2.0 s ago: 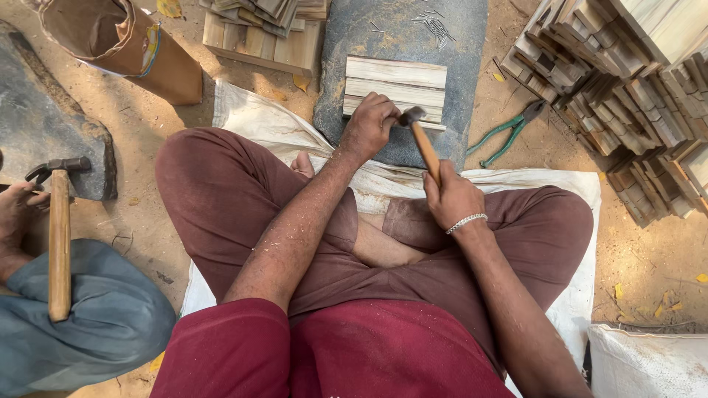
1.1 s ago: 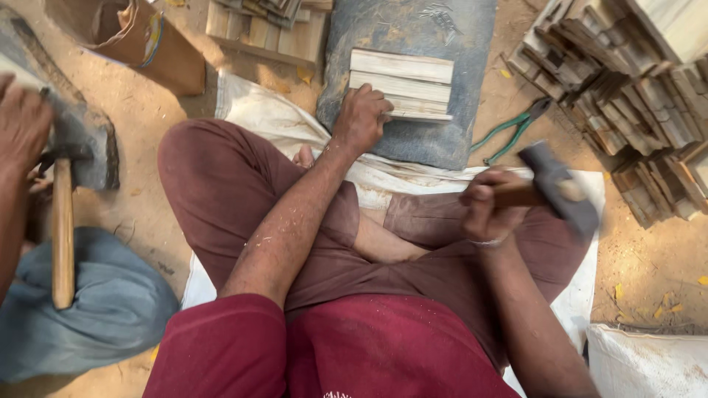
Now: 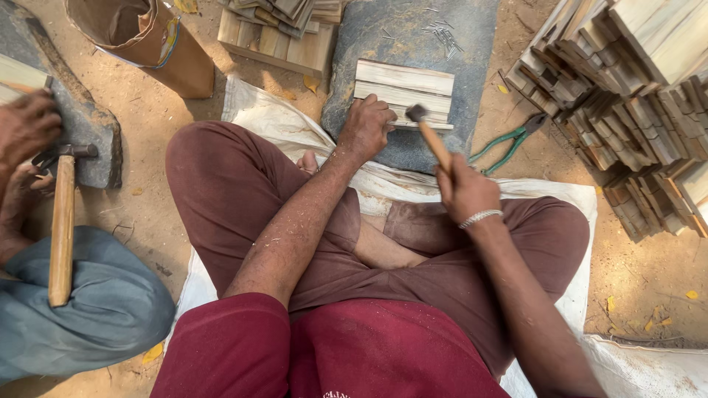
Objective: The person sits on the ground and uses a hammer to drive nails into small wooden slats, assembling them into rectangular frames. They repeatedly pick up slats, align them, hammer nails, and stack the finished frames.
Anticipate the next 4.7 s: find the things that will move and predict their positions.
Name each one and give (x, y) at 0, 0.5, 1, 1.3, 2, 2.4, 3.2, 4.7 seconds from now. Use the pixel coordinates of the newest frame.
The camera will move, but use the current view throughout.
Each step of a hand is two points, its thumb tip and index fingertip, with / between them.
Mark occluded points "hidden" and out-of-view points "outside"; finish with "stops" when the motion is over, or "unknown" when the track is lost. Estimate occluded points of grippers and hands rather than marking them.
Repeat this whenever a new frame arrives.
claw hammer with wooden handle: (436, 146) (457, 147) (438, 145) (436, 148) (449, 131) (450, 127) (485, 133) (498, 152)
pale wooden slat: (405, 127) (405, 138) (405, 141) (405, 145) (405, 140) (405, 138) (407, 144) (421, 117)
pale wooden slat: (402, 115) (402, 115) (402, 115) (402, 115) (407, 116) (406, 114) (411, 121) (422, 110)
left hand: (391, 129)/(393, 123) (390, 143)/(394, 118) (386, 148)/(393, 128) (384, 147)/(394, 127) (380, 130)/(366, 105) (379, 129)/(365, 105) (396, 92)/(398, 71) (376, 119)/(388, 109)
right hand: (439, 171)/(449, 174) (446, 165)/(452, 168) (435, 167)/(446, 159) (432, 168)/(445, 162) (430, 148)/(448, 135) (432, 147)/(450, 137) (465, 145)/(471, 136) (485, 174)/(499, 148)

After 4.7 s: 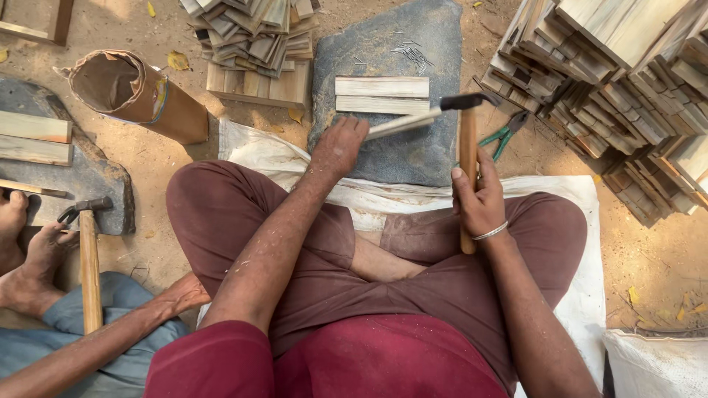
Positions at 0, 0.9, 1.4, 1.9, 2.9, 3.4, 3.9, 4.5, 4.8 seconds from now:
claw hammer with wooden handle: (468, 153) (560, 160) (438, 144) (470, 144) (434, 152) (464, 148) (421, 160) stops
pale wooden slat: (396, 125) (395, 116) (390, 123) (390, 110) (393, 129) stops
left hand: (354, 139)/(363, 129) (354, 138)/(361, 130) (359, 131)/(366, 125) (391, 119)/(387, 107) (345, 139)/(355, 130) (361, 144)/(360, 135) (362, 139)/(359, 136) (408, 56)/(410, 57) (406, 62)/(404, 58)
right hand: (458, 175)/(469, 149) (469, 170)/(465, 173) (431, 167)/(445, 169) (449, 172)/(448, 171) (428, 173)/(441, 174) (448, 170)/(448, 178) (417, 184)/(433, 189) stops

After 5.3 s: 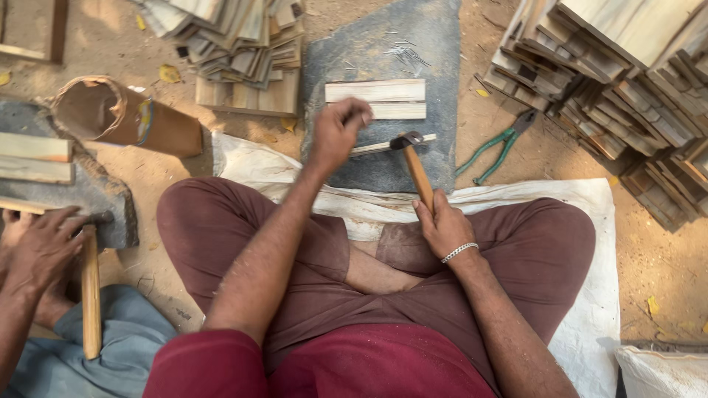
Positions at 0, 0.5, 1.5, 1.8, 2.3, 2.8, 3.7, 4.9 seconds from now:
claw hammer with wooden handle: (419, 177) (421, 175) (428, 176) (439, 176) (416, 170) (421, 160) (427, 150) (406, 144)
left hand: (364, 114)/(370, 118) (378, 140)/(378, 136) (381, 141)/(381, 141) (381, 142)/(380, 143) (381, 142)/(379, 143) (379, 144)/(373, 126) (379, 151)/(371, 136) (374, 157)/(368, 139)
right hand: (417, 202)/(434, 208) (417, 200)/(432, 208) (419, 197)/(432, 203) (422, 195)/(435, 200) (421, 195)/(436, 196) (423, 190)/(437, 190) (424, 183)/(441, 188) (403, 168)/(418, 171)

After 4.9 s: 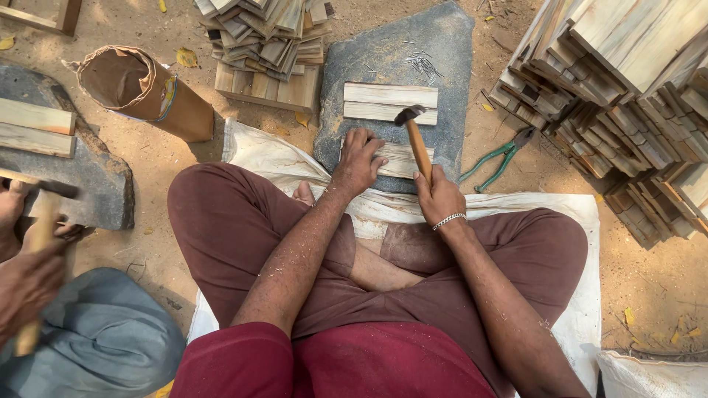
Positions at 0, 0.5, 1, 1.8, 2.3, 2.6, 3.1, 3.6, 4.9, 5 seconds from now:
claw hammer with wooden handle: (419, 150) (452, 143) (442, 138) (463, 113) (495, 52) (452, 120) (473, 152) (465, 180) (450, 180) (448, 182)
pale wooden slat: (394, 168) (398, 169) (393, 173) (397, 177) (399, 178) (396, 178) (403, 169) (405, 167) (410, 160) (410, 160)
pale wooden slat: (394, 153) (400, 152) (394, 156) (398, 161) (399, 163) (398, 163) (403, 162) (406, 162) (411, 156) (411, 156)
pale wooden slat: (389, 113) (391, 119) (393, 135) (390, 138) (392, 140) (393, 140) (404, 155) (407, 156) (412, 152) (412, 152)
left hand: (386, 161)/(382, 143) (384, 156)/(380, 125) (365, 151)/(355, 134) (387, 189)/(384, 149) (384, 186)/(387, 151) (381, 184)/(380, 145) (353, 162)/(366, 149) (360, 167)/(369, 157) (416, 77)/(418, 76) (417, 77)/(419, 72)
right hand: (415, 173)/(428, 178) (433, 165)/(444, 165) (426, 162)/(440, 146) (452, 143)/(455, 137) (476, 89)/(477, 89) (450, 150)/(454, 146) (447, 172)/(455, 161) (440, 210)/(452, 193) (441, 208)/(454, 210) (439, 209)/(454, 211)

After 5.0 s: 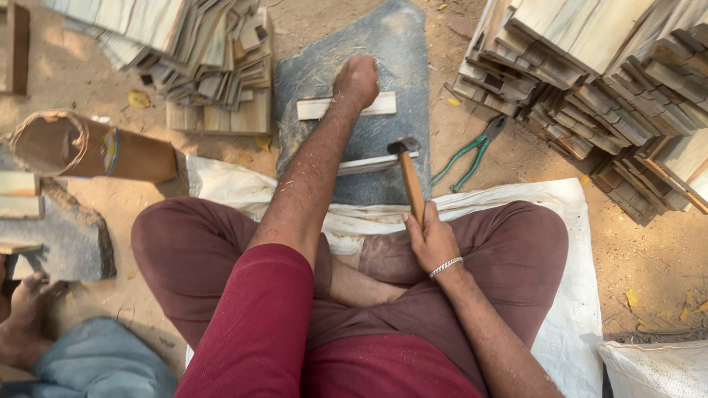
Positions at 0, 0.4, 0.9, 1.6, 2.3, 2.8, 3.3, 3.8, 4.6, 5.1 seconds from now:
claw hammer with wooden handle: (413, 186) (412, 187) (415, 184) (414, 184) (414, 181) (427, 196) (403, 195) (465, 194) (397, 184) (398, 160)
pale wooden slat: (368, 161) (368, 161) (368, 161) (373, 164) (373, 160) (371, 163) (370, 162) (375, 153) (368, 153) (360, 145)
left hand: (371, 80)/(372, 74) (354, 82)/(358, 85) (356, 86)/(364, 80) (359, 161)/(359, 162) (363, 162)/(362, 163) (359, 162)/(360, 164) (362, 162)/(360, 163) (344, 170)/(348, 160) (343, 175)/(348, 160) (358, 186)/(348, 148)
right hand: (406, 215)/(423, 215) (407, 216)/(422, 217) (410, 215)/(425, 215) (407, 212)/(423, 216) (406, 209)/(419, 217) (417, 224)/(429, 225) (410, 230)/(431, 228) (437, 222)/(440, 219) (398, 218)/(416, 217) (392, 179)/(395, 190)

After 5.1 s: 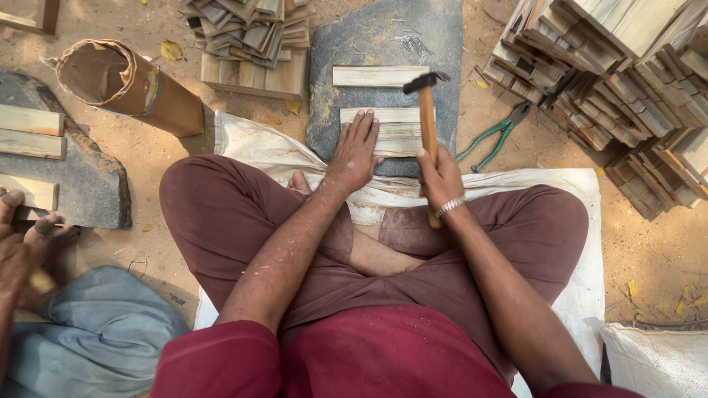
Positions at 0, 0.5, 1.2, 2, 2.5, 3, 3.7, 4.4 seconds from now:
claw hammer with wooden handle: (428, 130) (421, 131) (440, 111) (495, 43) (435, 93) (487, 113) (614, 183) (520, 168)
pale wooden slat: (392, 148) (394, 150) (387, 174) (393, 169) (396, 177) (392, 163) (401, 152) (430, 150)
pale wooden slat: (392, 132) (394, 133) (387, 156) (394, 154) (397, 160) (395, 150) (405, 146) (432, 142)
pale wooden slat: (389, 115) (392, 116) (388, 138) (394, 139) (397, 144) (399, 134) (409, 140) (434, 135)
pale wooden slat: (381, 76) (381, 76) (386, 112) (387, 111) (389, 118) (401, 113) (409, 135) (433, 129)
left hand: (382, 157)/(376, 118) (386, 149)/(378, 111) (355, 134)/(342, 113) (385, 179)/(382, 121) (381, 178)/(383, 125) (374, 126)/(356, 82) (356, 147)/(366, 141) (438, 132)/(432, 123)
right hand: (420, 149)/(422, 161) (413, 144)/(413, 153) (419, 136)/(429, 130) (472, 70)/(483, 66) (461, 108)/(461, 100) (457, 131)/(466, 125) (473, 199)/(487, 190) (497, 198)/(494, 191)

